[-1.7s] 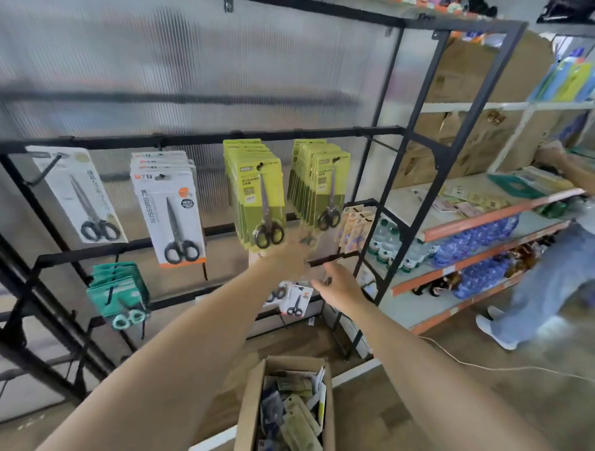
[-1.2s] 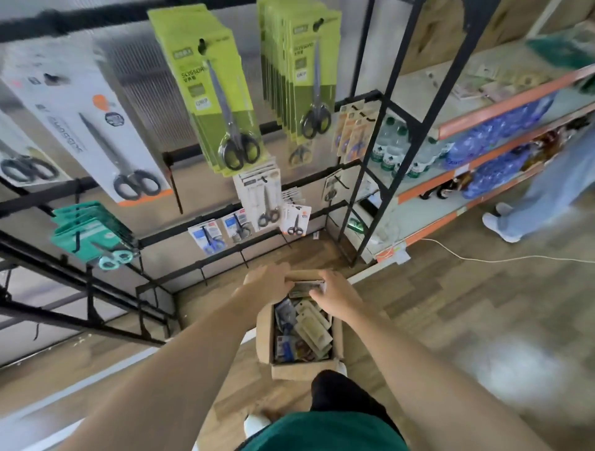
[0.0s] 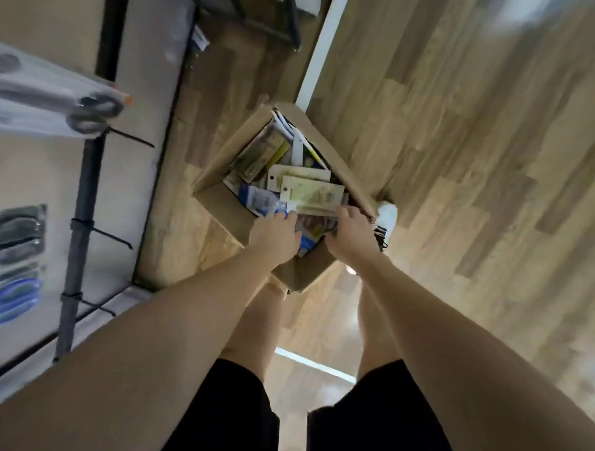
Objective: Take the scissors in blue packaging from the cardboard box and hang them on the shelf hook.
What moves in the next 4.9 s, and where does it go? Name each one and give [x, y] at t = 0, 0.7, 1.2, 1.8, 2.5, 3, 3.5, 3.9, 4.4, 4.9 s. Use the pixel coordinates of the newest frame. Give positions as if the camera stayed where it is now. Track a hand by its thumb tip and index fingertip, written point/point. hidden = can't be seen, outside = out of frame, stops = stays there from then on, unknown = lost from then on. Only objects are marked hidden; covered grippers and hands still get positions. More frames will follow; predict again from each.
green scissors package: [312, 194] [312, 194] [315, 199] [308, 211] [300, 215] [314, 229] [309, 425] hidden hidden hidden
green scissors package: hidden hidden [299, 217] [297, 231] [292, 233] [293, 232] [233, 381] outside outside hidden
left hand: [300, 228]/[291, 218] [288, 210]/[290, 190] [292, 203]/[301, 179] [281, 220]/[277, 201] [271, 219]/[269, 210] [279, 233]/[278, 230] [182, 381]/[168, 336] outside unknown
right hand: [331, 237]/[339, 212] [309, 218]/[318, 197] [323, 215]/[324, 190] [321, 227]/[323, 220] [312, 222]/[310, 216] [323, 223]/[321, 219] [309, 336]/[267, 250] unknown

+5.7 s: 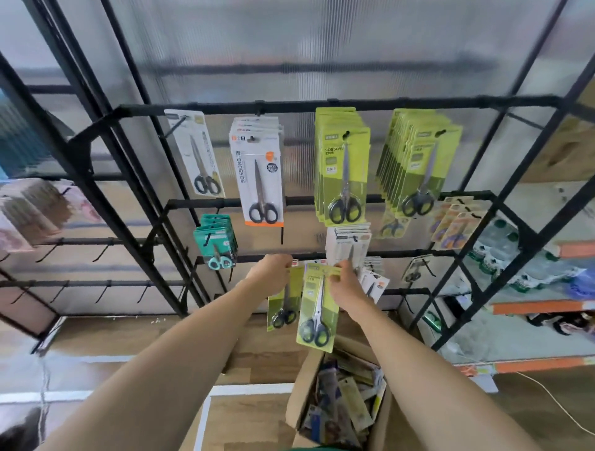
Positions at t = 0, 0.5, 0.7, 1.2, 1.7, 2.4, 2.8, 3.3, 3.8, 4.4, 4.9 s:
green scissors package: [319, 307] [294, 282] [290, 279] [288, 277] [277, 231] [277, 231] [277, 231] [277, 231] hidden hidden hidden
green scissors package: [284, 299] [246, 295] [242, 292] [249, 286] [261, 287] [292, 281] [294, 278] [294, 281] [284, 237] stops
left hand: [280, 271]/[286, 270] [242, 264]/[247, 264] [237, 261]/[242, 261] [237, 254]/[246, 255] [253, 258]/[261, 258] [263, 253]/[257, 253] [261, 251]/[261, 250] [261, 251]/[261, 252] [266, 274]/[269, 264] [326, 345]/[323, 335] [376, 374]/[369, 366]
right hand: [333, 275]/[333, 269] [297, 248]/[296, 253] [294, 246]/[293, 248] [291, 250]/[292, 247] [270, 273]/[276, 269] [301, 258]/[299, 265] [300, 255]/[298, 258] [299, 259]/[298, 262] [283, 284]/[291, 279] [340, 371]/[353, 364] [381, 397]/[388, 396]

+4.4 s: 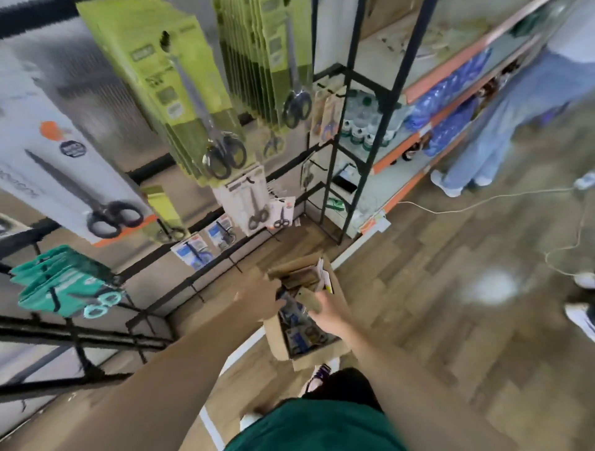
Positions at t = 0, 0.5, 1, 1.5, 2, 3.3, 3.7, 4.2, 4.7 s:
green scissors package: [308, 299] [308, 299] [308, 299] [308, 299] [312, 303] [307, 315] [318, 317] [331, 306] [328, 285]
green scissors package: hidden hidden [315, 270] [315, 270] hidden [304, 274] [311, 281] [323, 292] [321, 276]
left hand: [284, 298]/[274, 290] [331, 284]/[322, 281] [325, 290]/[321, 287] [304, 293]/[304, 290] [312, 289]/[319, 283] [306, 291]/[309, 288] [303, 302]/[306, 305] [312, 292]/[317, 291] [307, 267]/[306, 266]
right hand: [308, 309]/[313, 293] [344, 297]/[346, 291] [337, 296]/[341, 294] [316, 304]/[321, 300] [318, 311]/[325, 301] [311, 319]/[311, 320] [321, 320]/[322, 320] [333, 306]/[333, 307] [324, 290]/[319, 285]

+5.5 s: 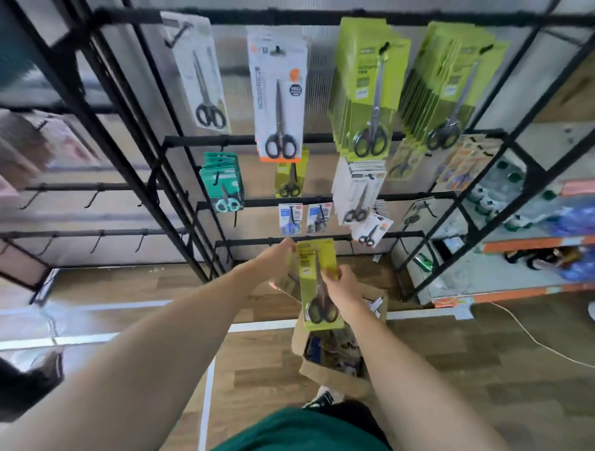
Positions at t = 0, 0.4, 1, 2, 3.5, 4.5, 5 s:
green scissors package: [319, 284] [280, 292] [311, 234] [292, 169] hidden hidden hidden
green scissors package: [287, 284] [248, 285] [268, 237] [281, 230] [295, 185] stops
left hand: [281, 269]/[292, 255] [234, 253]/[244, 251] [253, 203]/[270, 200] [284, 200]/[284, 205] [287, 229]/[284, 219] [357, 304]/[356, 291] [385, 302]/[378, 295]
right hand: [321, 269]/[328, 275] [297, 274]/[290, 288] [324, 219]/[323, 222] [292, 215]/[296, 214] [304, 239]/[312, 228] [359, 323]/[376, 318] [392, 316]/[400, 317]

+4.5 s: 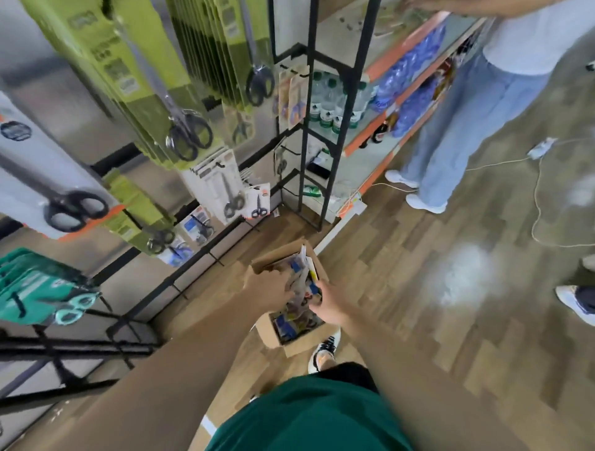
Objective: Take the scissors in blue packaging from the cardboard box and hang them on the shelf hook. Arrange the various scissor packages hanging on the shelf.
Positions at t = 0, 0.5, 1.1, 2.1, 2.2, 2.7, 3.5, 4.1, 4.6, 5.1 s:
blue-topped scissors package: hidden hidden [303, 297] [295, 311] [296, 309] [302, 293] [311, 243] [235, 283] [201, 336] [190, 325]
blue-topped scissors package: hidden hidden hidden hidden hidden [288, 293] [264, 293] [216, 292] [154, 355] [141, 365]
left hand: [295, 289]/[286, 277] [311, 257]/[302, 254] [292, 288]/[290, 284] [287, 299]/[299, 290] [285, 299]/[297, 290] [284, 296]/[286, 292] [299, 253]/[295, 256] [230, 309]/[220, 293] [146, 333]/[151, 328] [115, 354]/[124, 327]
right hand: [308, 301]/[316, 282] [324, 264]/[329, 257] [305, 299]/[309, 298] [301, 313]/[300, 306] [301, 311]/[302, 307] [308, 294]/[311, 299] [317, 237]/[314, 237] [238, 274]/[246, 282] [203, 323]/[205, 321] [184, 313]/[187, 313]

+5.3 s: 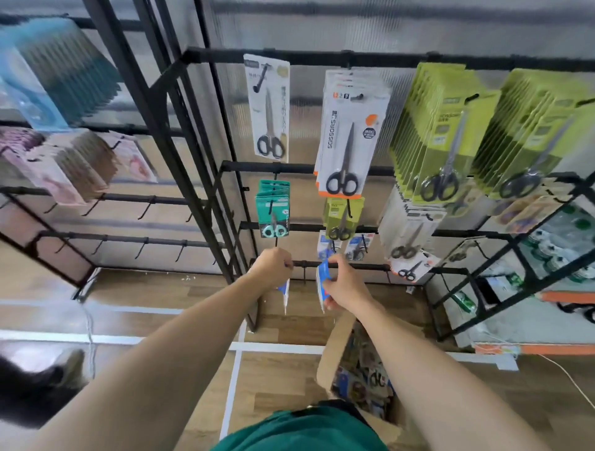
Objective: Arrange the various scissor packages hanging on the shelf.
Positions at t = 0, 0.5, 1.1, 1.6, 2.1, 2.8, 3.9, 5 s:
blue-topped scissors package: [324, 284] [294, 281] [284, 279] [280, 266] [280, 264] [278, 261] [284, 247] hidden
blue-topped scissors package: [284, 290] [278, 283] [257, 272] [257, 267] [262, 267] [259, 269] [276, 269] hidden
left hand: [284, 266]/[290, 269] [269, 270]/[275, 273] [253, 260]/[255, 262] [248, 253]/[255, 254] [255, 256]/[257, 257] [252, 256]/[255, 257] [266, 258]/[267, 256] [270, 268]/[265, 264]
right hand: [328, 280]/[325, 267] [302, 275]/[302, 275] [290, 267]/[291, 270] [279, 264]/[281, 263] [287, 261]/[288, 261] [284, 254]/[283, 257] [280, 263]/[280, 267] [278, 274]/[289, 272]

